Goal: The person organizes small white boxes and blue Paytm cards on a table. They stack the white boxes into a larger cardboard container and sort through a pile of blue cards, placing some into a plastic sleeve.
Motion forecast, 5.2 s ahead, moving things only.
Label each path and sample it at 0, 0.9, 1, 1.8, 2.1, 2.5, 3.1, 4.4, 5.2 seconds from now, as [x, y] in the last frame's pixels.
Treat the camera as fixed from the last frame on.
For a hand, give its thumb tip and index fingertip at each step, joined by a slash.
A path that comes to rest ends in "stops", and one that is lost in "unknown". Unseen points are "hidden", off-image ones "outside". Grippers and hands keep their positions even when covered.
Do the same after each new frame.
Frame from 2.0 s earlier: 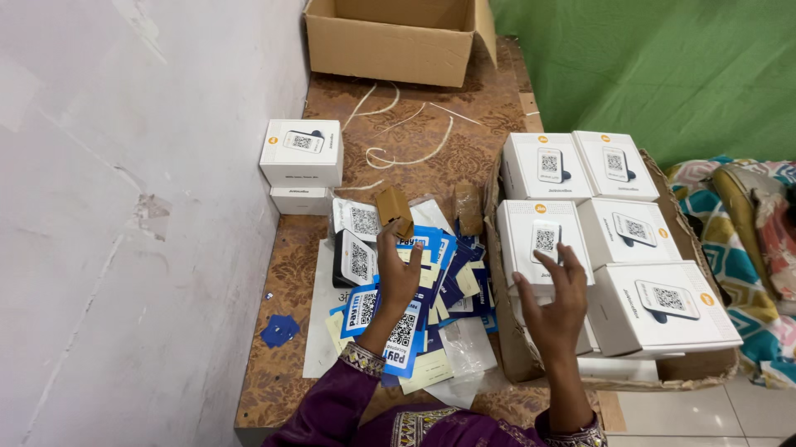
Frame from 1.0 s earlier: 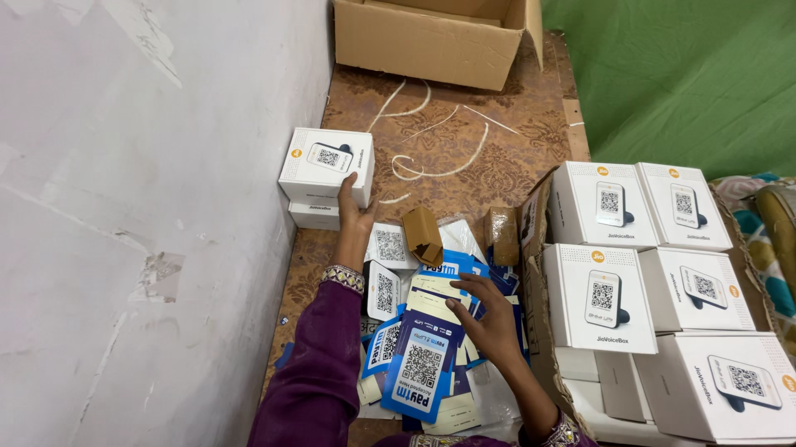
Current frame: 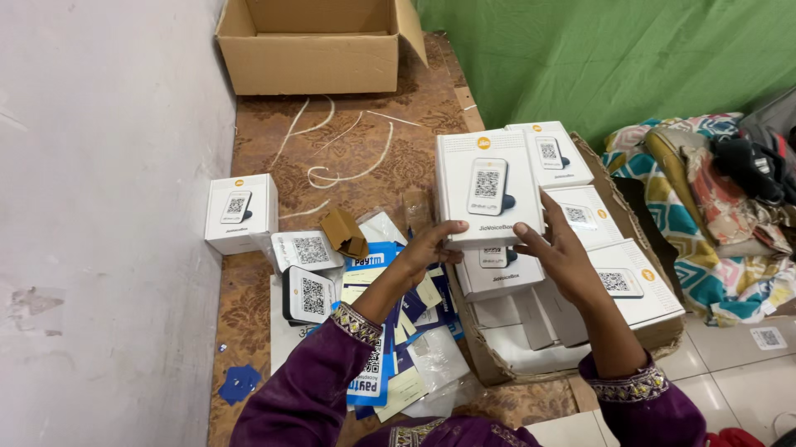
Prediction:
white JioVoiceBox box: [489, 186] [565, 127] [572, 129] [553, 131] [532, 126] [532, 128] [521, 127] stops
white JioVoiceBox box: [241, 212] [241, 212] [241, 212] [241, 212] [241, 212] [241, 212] [241, 212] [237, 206] [266, 203]
left hand: [461, 225]/[467, 231] [562, 168]/[530, 178] [557, 174]/[530, 189] [552, 166]/[504, 157] [538, 147]/[472, 136] [517, 138]/[468, 114] [495, 136]/[463, 124] [230, 228]/[232, 238] [268, 213]/[225, 225]
right hand: [519, 228]/[536, 192] [609, 141]/[599, 148] [612, 148]/[604, 152] [594, 152]/[587, 147] [570, 166]/[560, 159] [571, 165]/[593, 139] [559, 168]/[563, 151] [356, 270]/[359, 237] [328, 291]/[334, 272]

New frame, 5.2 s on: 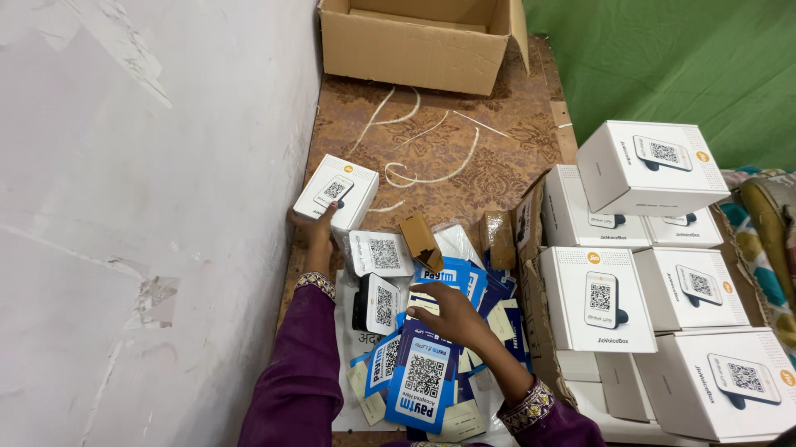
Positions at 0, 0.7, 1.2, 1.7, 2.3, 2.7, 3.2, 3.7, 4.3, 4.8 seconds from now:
white JioVoiceBox box: [336, 196] [337, 207] [343, 204] [343, 201] [554, 215] [726, 258] [700, 249] [700, 238] [698, 241] [722, 247]
left hand: [338, 207]/[291, 211] [341, 234]/[296, 224] [324, 218]/[320, 227] [323, 213]/[330, 217] [498, 215]/[490, 186] [651, 238]/[625, 217] [636, 243]/[613, 216] [641, 231]/[625, 217] [576, 268]/[575, 257] [484, 301]/[484, 289]
right hand: [408, 312]/[412, 290] [403, 320]/[408, 300] [367, 228]/[382, 206] [370, 227]/[373, 203] [607, 216]/[656, 178] outside/[782, 250] [762, 262]/[746, 260] [720, 272]/[768, 248] [719, 282]/outside [666, 332]/[744, 302]

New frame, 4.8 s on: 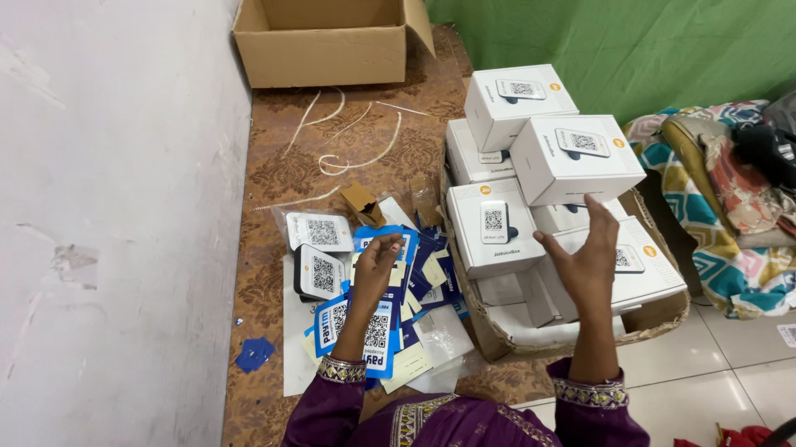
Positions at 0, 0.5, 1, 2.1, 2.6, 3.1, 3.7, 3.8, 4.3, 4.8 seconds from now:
small brown cardboard box: [363, 204] [363, 204] [363, 204] [363, 204] [363, 204] [363, 204] [369, 204] [367, 207] [414, 279] [533, 305]
blue Paytm QR card: [377, 332] [377, 332] [379, 333] [391, 317] [401, 311] [395, 324] stops
left hand: [397, 246]/[400, 238] [383, 301]/[377, 289] [369, 308]/[357, 284] [374, 297]/[358, 277] [402, 316]/[383, 290] [389, 227]/[348, 211] [369, 219]/[363, 202] [364, 219]/[351, 204] [382, 277]/[396, 257] [503, 302]/[501, 266]
right hand: [537, 237]/[590, 198] [417, 294]/[417, 283] [392, 351]/[390, 310] [411, 324]/[412, 285] [416, 318]/[420, 282] [400, 271]/[404, 246] [391, 276]/[399, 250] [392, 279]/[400, 253] [411, 296]/[445, 245] [534, 319]/[551, 297]

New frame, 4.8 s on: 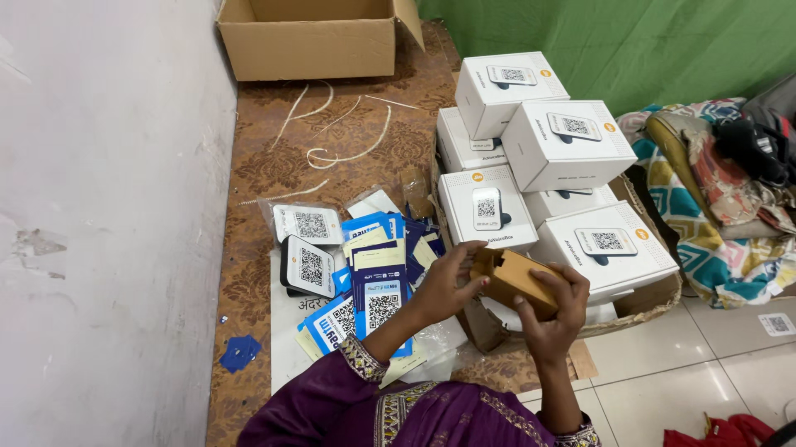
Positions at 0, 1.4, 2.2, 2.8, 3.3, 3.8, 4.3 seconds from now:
small brown cardboard box: [517, 282] [503, 303] stops
small taped brown card box: [418, 199] [418, 199] [402, 174] [390, 200] [378, 236] [365, 258] [372, 259]
left hand: [488, 279]/[486, 244] [403, 231]/[403, 224] [401, 187]/[399, 176] [381, 198]/[386, 201] [369, 238]/[373, 236] [356, 257]/[354, 243] [369, 265]/[358, 243]
right hand: [519, 295]/[535, 273] [408, 264]/[413, 242] [404, 276]/[411, 258] [404, 272]/[422, 246] [406, 267]/[417, 243] [412, 262]/[413, 243] [408, 228]/[413, 213]

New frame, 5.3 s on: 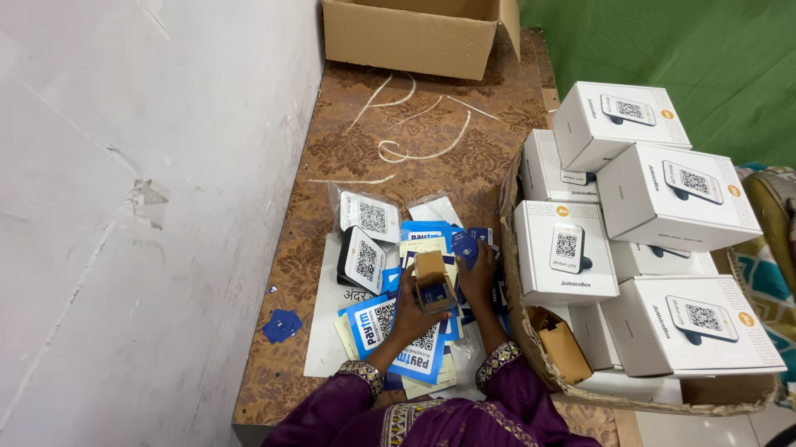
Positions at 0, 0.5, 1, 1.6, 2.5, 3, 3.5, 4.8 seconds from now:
bunch of small dark blue cards: [465, 246] [469, 247] [471, 243] [440, 292] [436, 291] [430, 289] [425, 288] [428, 282]
left hand: [449, 315]/[416, 266] [448, 317]/[442, 302] [414, 282]/[428, 266] [455, 307]/[440, 263] [448, 307]/[423, 259] [437, 302]/[421, 255] stops
right hand: [458, 256]/[480, 238] [461, 258]/[482, 243] [480, 251]/[479, 245] [451, 292]/[447, 287] [448, 294]/[454, 287] [441, 293]/[439, 285] [435, 284]/[438, 288] [444, 274]/[439, 266]

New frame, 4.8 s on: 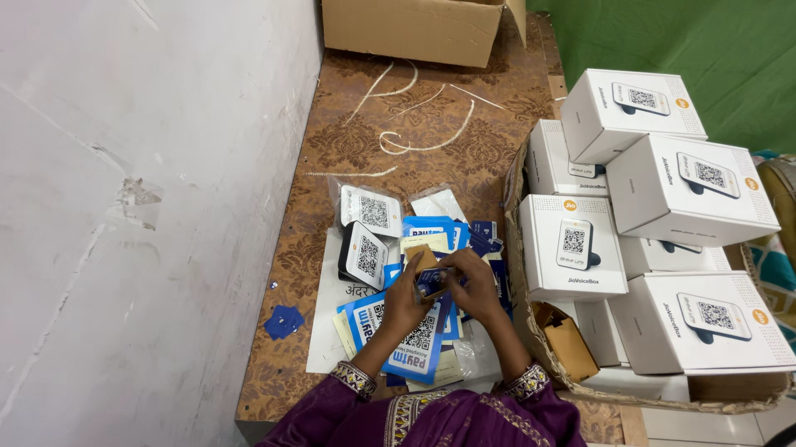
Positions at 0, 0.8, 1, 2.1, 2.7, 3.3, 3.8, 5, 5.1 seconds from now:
bunch of small dark blue cards: [483, 236] [483, 236] [482, 238] hidden [476, 223] [434, 266] [425, 282] stops
right hand: [446, 272]/[441, 264] [436, 268]/[435, 262] [480, 252]/[489, 235] [481, 227]/[480, 224] [483, 223]/[485, 216] [444, 268]/[443, 258] [442, 276]/[438, 265] stops

